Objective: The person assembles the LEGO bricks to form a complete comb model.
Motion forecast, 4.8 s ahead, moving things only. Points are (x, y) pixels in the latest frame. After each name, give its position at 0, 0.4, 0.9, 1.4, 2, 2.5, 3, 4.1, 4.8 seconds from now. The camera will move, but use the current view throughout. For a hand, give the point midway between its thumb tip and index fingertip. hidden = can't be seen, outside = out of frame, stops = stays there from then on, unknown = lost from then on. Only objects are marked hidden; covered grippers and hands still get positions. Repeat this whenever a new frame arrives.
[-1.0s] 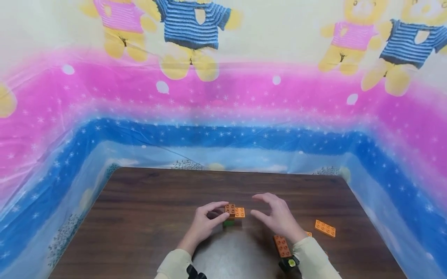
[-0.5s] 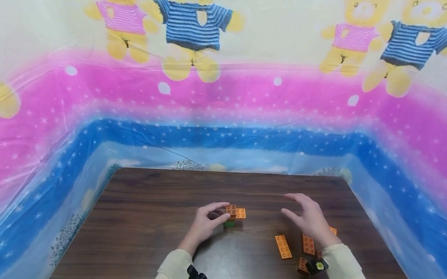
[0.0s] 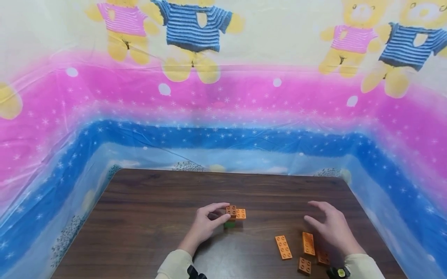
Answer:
orange 2x4 LEGO plate: (327, 230) (327, 230) (327, 230) (326, 229) (326, 229) (326, 229) (323, 225) (288, 212) (263, 208)
right hand: (298, 205) (310, 211) (315, 217) (314, 223) (314, 224) (314, 225) (311, 222) (278, 208) (255, 204)

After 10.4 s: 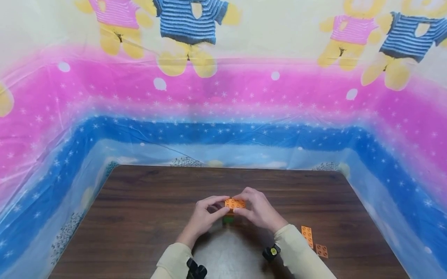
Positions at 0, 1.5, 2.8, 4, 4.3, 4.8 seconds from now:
right hand: (228, 202) (228, 201) (229, 202) (229, 202) (229, 202) (254, 197)

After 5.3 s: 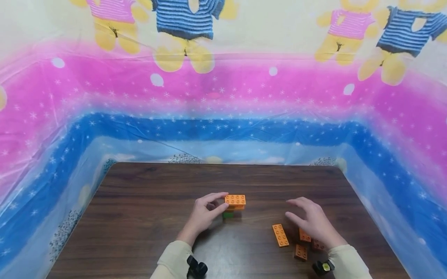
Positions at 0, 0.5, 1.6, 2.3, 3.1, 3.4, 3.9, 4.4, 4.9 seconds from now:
dark orange 2x2 LEGO brick: (318, 245) hidden (319, 246) (320, 244) (298, 220) (284, 211) (261, 198) (244, 195) (234, 196)
right hand: (279, 204) (296, 226) (304, 241) (306, 239) (286, 215) (274, 208) (253, 195) (237, 192) (227, 194)

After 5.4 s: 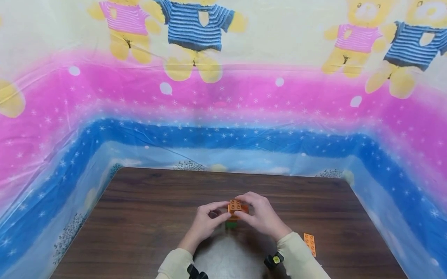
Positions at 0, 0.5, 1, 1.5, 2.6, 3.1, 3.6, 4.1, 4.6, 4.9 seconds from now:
right hand: (229, 203) (228, 203) (228, 203) (228, 203) (228, 204) (228, 203) (246, 203) (270, 207) (288, 219) (295, 226)

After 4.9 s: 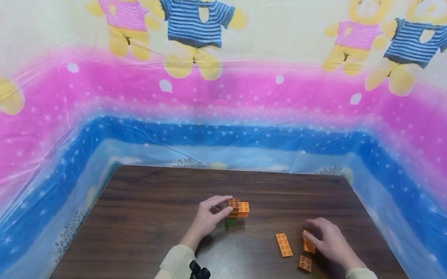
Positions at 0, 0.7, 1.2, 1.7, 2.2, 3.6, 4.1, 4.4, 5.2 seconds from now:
orange 2x4 LEGO plate: (309, 242) (309, 241) (310, 239) (309, 237) (309, 234) (287, 212) (275, 204) (267, 199) (249, 196)
right hand: (295, 223) (296, 231) (298, 233) (298, 233) (298, 230) (278, 208) (266, 200) (258, 196) (241, 194)

